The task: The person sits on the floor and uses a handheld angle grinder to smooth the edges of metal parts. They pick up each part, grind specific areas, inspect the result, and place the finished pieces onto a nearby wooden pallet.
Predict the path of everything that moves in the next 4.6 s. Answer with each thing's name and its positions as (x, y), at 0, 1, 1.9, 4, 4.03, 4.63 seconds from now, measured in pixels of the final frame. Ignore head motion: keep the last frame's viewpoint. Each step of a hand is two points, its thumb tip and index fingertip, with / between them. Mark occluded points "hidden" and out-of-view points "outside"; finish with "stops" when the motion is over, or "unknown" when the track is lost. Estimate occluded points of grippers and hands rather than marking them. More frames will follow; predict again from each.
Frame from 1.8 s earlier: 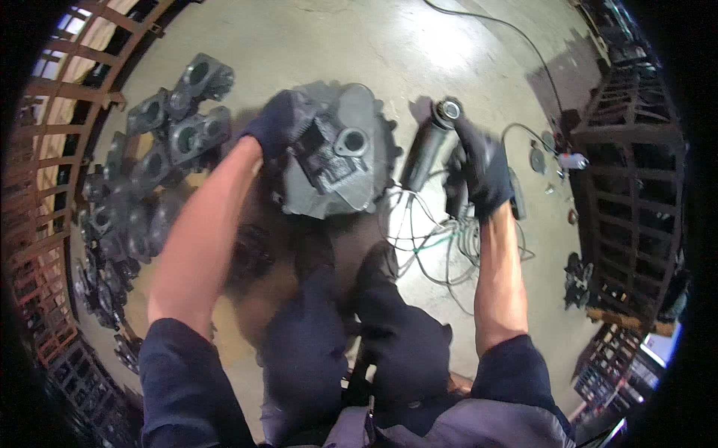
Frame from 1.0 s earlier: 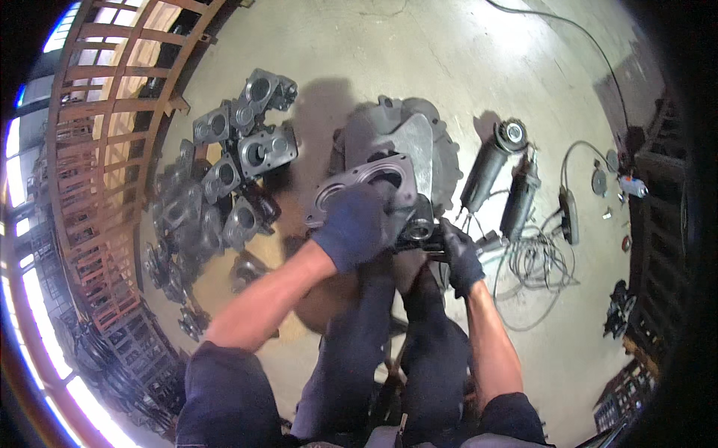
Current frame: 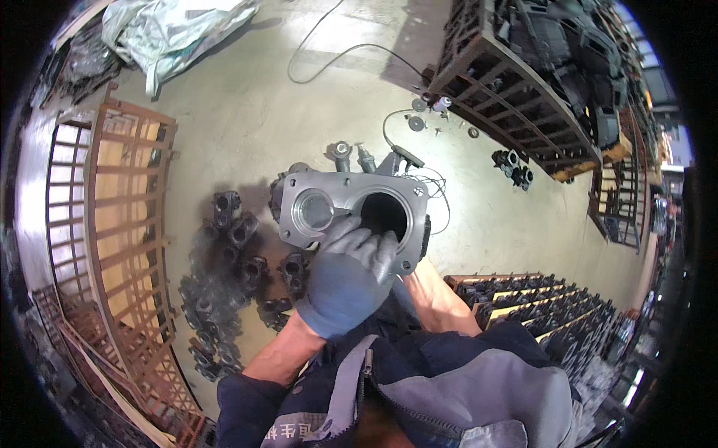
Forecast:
black flanged metal casting: (355, 218) (508, 271) (514, 312) (632, 213) (633, 214) (639, 230)
left hand: (383, 259)/(386, 233) (501, 280)/(514, 262) (545, 325)/(541, 321) (622, 217)/(621, 215) (624, 216)/(622, 214) (637, 221)/(635, 224)
right hand: (368, 208)/(362, 198) (527, 281)/(517, 272) (490, 327)/(495, 322) (640, 230)/(644, 227) (640, 230)/(644, 227) (644, 243)/(642, 242)

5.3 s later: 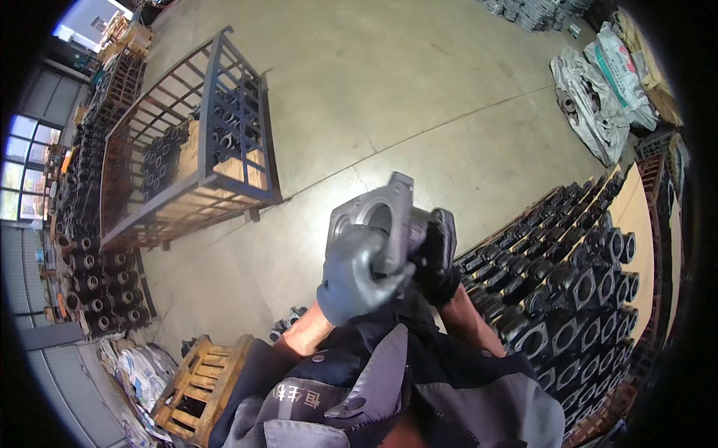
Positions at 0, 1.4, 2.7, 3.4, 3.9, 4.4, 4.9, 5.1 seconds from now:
black flanged metal casting: (393, 230) (623, 188) (600, 247) (603, 240) (598, 247) (603, 248) (607, 254) (604, 256)
left hand: (403, 265)/(385, 252) (629, 149)/(627, 155) (596, 206)/(599, 210) (607, 207)/(609, 209) (602, 220)/(600, 212) (604, 213)/(603, 210) (606, 211)/(604, 213) (605, 213)/(604, 218)
right hand: (403, 247)/(403, 232) (641, 200)/(640, 200) (621, 249)/(618, 250) (620, 239)/(617, 244) (615, 246)/(615, 251) (621, 242)/(620, 247) stops

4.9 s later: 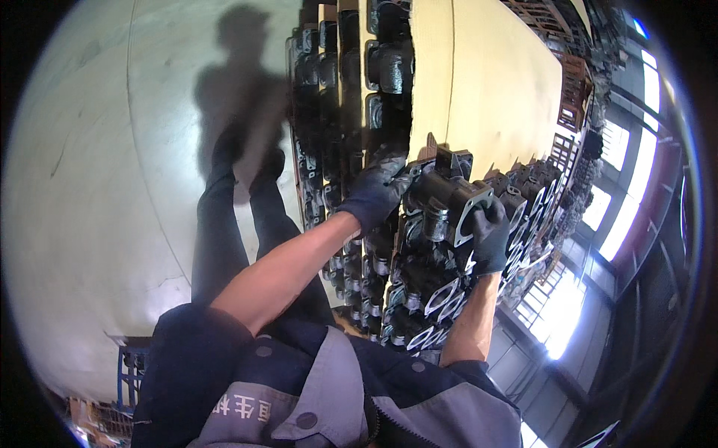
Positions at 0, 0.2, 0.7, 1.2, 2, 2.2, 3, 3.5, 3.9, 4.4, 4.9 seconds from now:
black flanged metal casting: (447, 199) (444, 205) (413, 176) (420, 156) (449, 179) (442, 164) (437, 168) (446, 192) (429, 158) (426, 177) (416, 193)
left hand: (407, 175)/(404, 160) (407, 177)/(409, 167) (382, 159)/(379, 146) (381, 136)/(381, 131) (425, 208)/(464, 204) (424, 201)/(438, 177) (420, 209)/(431, 189) (450, 215)/(480, 203) (388, 136)/(421, 116) (447, 181)/(453, 159) (446, 190)/(459, 185)
right hand: (475, 209)/(478, 192) (470, 213)/(476, 197) (455, 197)/(458, 194) (463, 190)/(461, 187) (273, 358)/(273, 355) (254, 362)/(253, 359) (225, 353)/(223, 349) (229, 352)/(226, 348) (214, 345)/(211, 342) (321, 269)/(311, 246) (413, 232)/(410, 201)

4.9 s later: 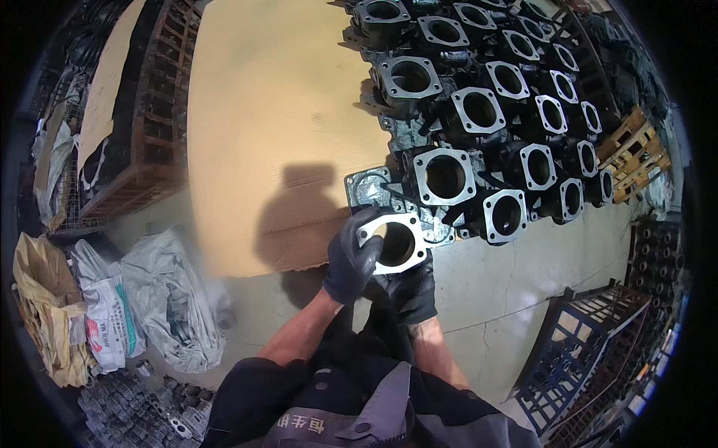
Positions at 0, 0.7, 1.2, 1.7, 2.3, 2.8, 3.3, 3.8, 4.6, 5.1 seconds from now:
left hand: (375, 240)/(372, 213) (372, 247)/(377, 215) (365, 240)/(366, 214) (527, 320)/(542, 298) (596, 303)/(601, 296) (632, 227)/(633, 218) (621, 143)/(620, 142) (576, 27)/(572, 21) outside outside
right hand: (423, 250)/(400, 234) (380, 262)/(393, 239) (417, 258)/(393, 253) (473, 353)/(465, 351) (516, 358)/(511, 357) (567, 291)/(563, 292) (620, 206)/(617, 206) (588, 125)/(586, 130) (535, 12)/(536, 17) outside

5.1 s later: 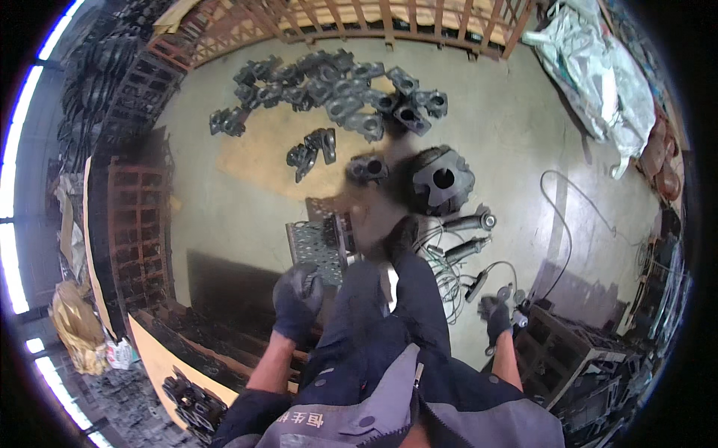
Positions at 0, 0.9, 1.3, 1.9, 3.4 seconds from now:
black flanged metal casting: (367, 170) (366, 169) (373, 167) (432, 180) (448, 170)
left hand: (317, 275)/(316, 265) (371, 186)/(370, 171) (380, 178)/(378, 172) (435, 166)/(428, 166) (444, 246)/(449, 234)
right hand: (483, 301)/(480, 303) (447, 247)/(444, 250) (453, 246)/(450, 246) (451, 243)/(449, 242) (469, 228)/(467, 224)

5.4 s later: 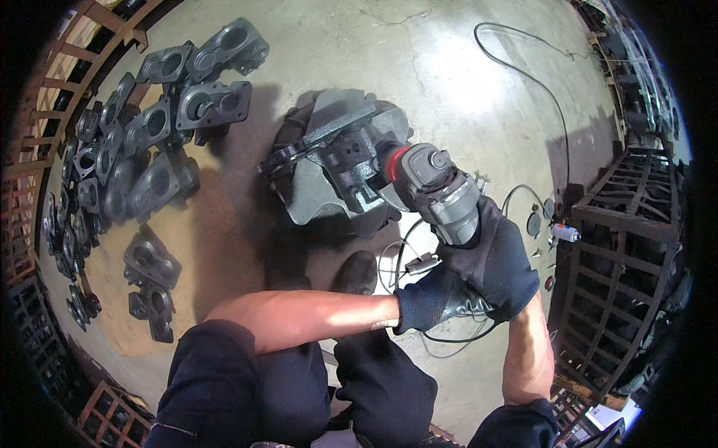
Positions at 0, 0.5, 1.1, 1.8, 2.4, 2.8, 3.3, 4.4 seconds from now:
angle grinder: (443, 198) (443, 196) (431, 197) (430, 202) (448, 190) (428, 174) (443, 187) (476, 225)
left hand: (479, 297)/(492, 275) (482, 291)/(492, 265) (477, 294)/(488, 268) (481, 298)/(490, 272) (479, 286)/(489, 260) (480, 279)/(491, 250) (479, 289)/(487, 264) (466, 301)/(462, 289)
right hand: (448, 249)/(464, 210) (447, 241)/(461, 208) (449, 243)/(461, 209) (450, 253)/(462, 213) (452, 234)/(463, 201) (448, 224)/(458, 194) (452, 233)/(463, 200) (487, 232)/(469, 225)

